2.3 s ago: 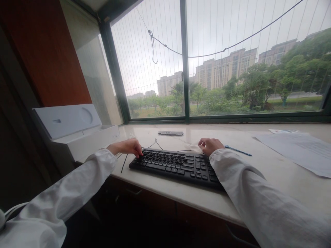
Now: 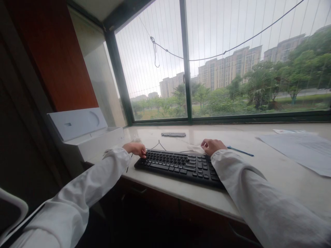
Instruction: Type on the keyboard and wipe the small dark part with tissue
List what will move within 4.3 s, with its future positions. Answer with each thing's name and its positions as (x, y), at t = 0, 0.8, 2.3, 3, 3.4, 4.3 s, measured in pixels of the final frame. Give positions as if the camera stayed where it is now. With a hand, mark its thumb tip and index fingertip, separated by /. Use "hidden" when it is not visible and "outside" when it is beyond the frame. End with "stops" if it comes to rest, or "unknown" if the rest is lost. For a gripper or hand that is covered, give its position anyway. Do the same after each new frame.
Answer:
white tissue: (198, 147) (197, 147) (197, 145) (197, 140) (198, 142) (196, 144)
small black keycap: hidden hidden (182, 130) (194, 139) stops
left hand: (144, 160)/(140, 150) (156, 137)/(150, 136) (186, 133)/(182, 133) (194, 141)/(196, 139) stops
right hand: (203, 147)/(202, 147) (203, 146)/(202, 147) (202, 142)/(202, 144) (194, 139)/(196, 140) stops

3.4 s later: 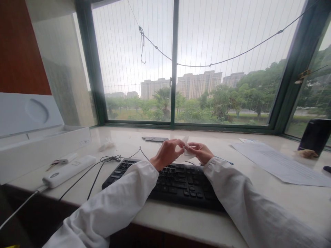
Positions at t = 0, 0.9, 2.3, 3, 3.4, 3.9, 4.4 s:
white tissue: (187, 150) (185, 153) (185, 155) stops

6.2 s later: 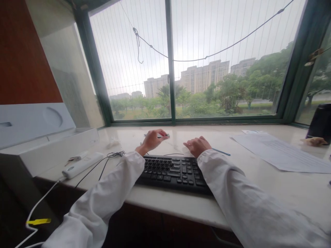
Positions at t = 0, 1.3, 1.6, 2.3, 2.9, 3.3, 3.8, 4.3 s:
small black keycap: (168, 136) (124, 158) stops
left hand: (168, 137)/(166, 136) (124, 161)/(124, 159) (123, 159)/(124, 159) (124, 160)/(124, 160) (125, 161)/(123, 157) (126, 162)/(122, 157) (123, 161)/(122, 160) (125, 160)/(121, 160)

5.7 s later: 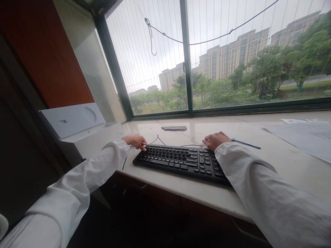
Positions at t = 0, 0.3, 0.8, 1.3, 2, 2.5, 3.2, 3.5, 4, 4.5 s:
white tissue: (204, 144) (203, 143) (204, 143) (203, 143) (205, 142) (211, 140) (208, 140) (209, 142) stops
small black keycap: hidden hidden hidden (162, 127) (168, 120) (202, 133) (198, 133) stops
left hand: (145, 152)/(141, 143) (146, 141)/(138, 135) (158, 130)/(157, 128) (162, 129)/(162, 127) (168, 123)/(167, 122) (201, 134)/(201, 134) (198, 134)/(198, 134) stops
right hand: (203, 140)/(206, 146) (203, 141)/(206, 145) (203, 140)/(207, 146) (202, 140)/(206, 145) (206, 141)/(206, 141) (203, 127)/(203, 130) (200, 130)/(200, 131) (198, 135)/(201, 131) (200, 136)/(202, 133) (200, 137)/(201, 133)

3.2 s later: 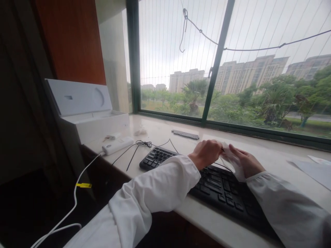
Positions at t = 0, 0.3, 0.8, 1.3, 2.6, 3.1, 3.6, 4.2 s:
white tissue: (233, 161) (234, 164) (234, 164) (235, 166) hidden hidden (236, 161) (223, 160)
small black keycap: (222, 149) (222, 150) (223, 151) (221, 152) (222, 152) (223, 149) (224, 148) (195, 140)
left hand: (223, 151)/(221, 150) (222, 150)/(222, 151) (222, 151)/(222, 151) (222, 152)/(222, 152) (224, 154)/(224, 150) (225, 151)/(225, 146) (225, 150)/(225, 145) (194, 143)/(194, 141)
right hand: (225, 146)/(223, 147) (222, 151)/(224, 147) (222, 153)/(224, 149) (222, 154)/(224, 150) unknown

